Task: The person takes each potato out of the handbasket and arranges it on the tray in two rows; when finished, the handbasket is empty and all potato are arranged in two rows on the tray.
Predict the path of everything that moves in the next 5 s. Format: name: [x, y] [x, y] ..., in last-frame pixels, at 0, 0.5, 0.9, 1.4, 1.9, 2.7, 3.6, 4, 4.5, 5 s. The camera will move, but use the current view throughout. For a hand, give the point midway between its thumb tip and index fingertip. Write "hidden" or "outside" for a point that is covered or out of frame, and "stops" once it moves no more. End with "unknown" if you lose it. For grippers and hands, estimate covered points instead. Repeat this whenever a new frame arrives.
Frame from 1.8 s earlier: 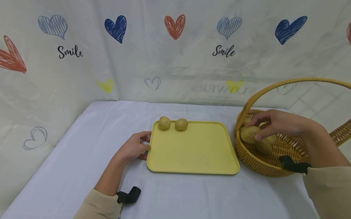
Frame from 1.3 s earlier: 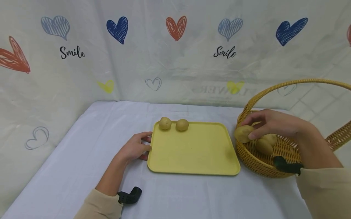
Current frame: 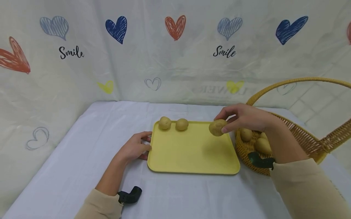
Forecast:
potato with dark blemishes: [218, 127] [208, 122] [203, 121] [201, 125] stops
right hand: [224, 127] [212, 122] [208, 121] [206, 124] [204, 122] [207, 120] [205, 113] [211, 113] [216, 113] [223, 118]

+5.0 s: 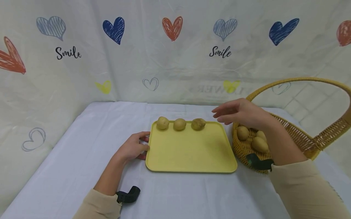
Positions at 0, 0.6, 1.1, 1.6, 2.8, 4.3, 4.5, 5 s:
right hand: [220, 117] [231, 120] [241, 123] [247, 125] [263, 135] [260, 145] stops

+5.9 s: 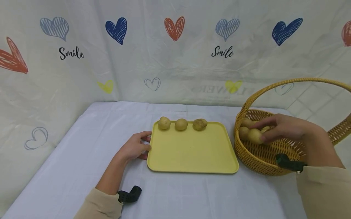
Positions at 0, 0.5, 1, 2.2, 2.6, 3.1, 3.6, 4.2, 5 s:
smooth oval potato: [256, 136] [252, 132] [249, 129] [232, 130] [221, 125] [214, 116] [212, 119] [214, 125] [214, 126]
right hand: [261, 133] [258, 129] [255, 126] [238, 127] [226, 123] [220, 113] [217, 115] [217, 121] [218, 123]

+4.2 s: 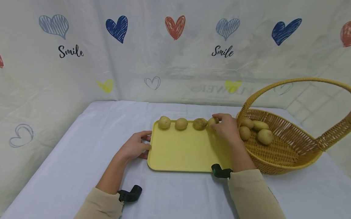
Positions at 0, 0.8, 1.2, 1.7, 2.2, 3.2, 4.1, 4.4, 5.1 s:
right hand: [217, 120] [218, 123] [217, 121] [215, 119] [217, 118] [237, 117] [261, 121] [267, 121] [271, 132]

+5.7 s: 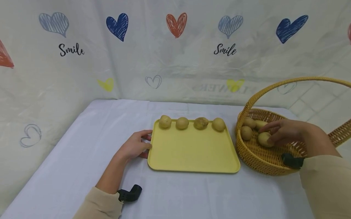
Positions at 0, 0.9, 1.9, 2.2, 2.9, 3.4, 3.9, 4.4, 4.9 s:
large round potato: [266, 139] [264, 136] [261, 126] [259, 124] [248, 126] [238, 127] [226, 127] [214, 129] [202, 131]
right hand: [269, 138] [267, 133] [268, 123] [265, 121] [256, 122] [244, 124] [232, 125] [219, 127] [207, 129]

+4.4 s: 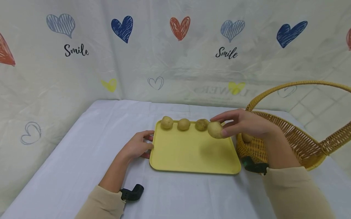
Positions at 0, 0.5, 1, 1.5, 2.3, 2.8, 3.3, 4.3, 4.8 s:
large round potato: [216, 130] [204, 132] [194, 135] [182, 141] [169, 149] stops
right hand: [221, 128] [208, 130] [199, 133] [186, 140] [171, 149] [170, 149] [172, 147] [177, 142] [184, 133]

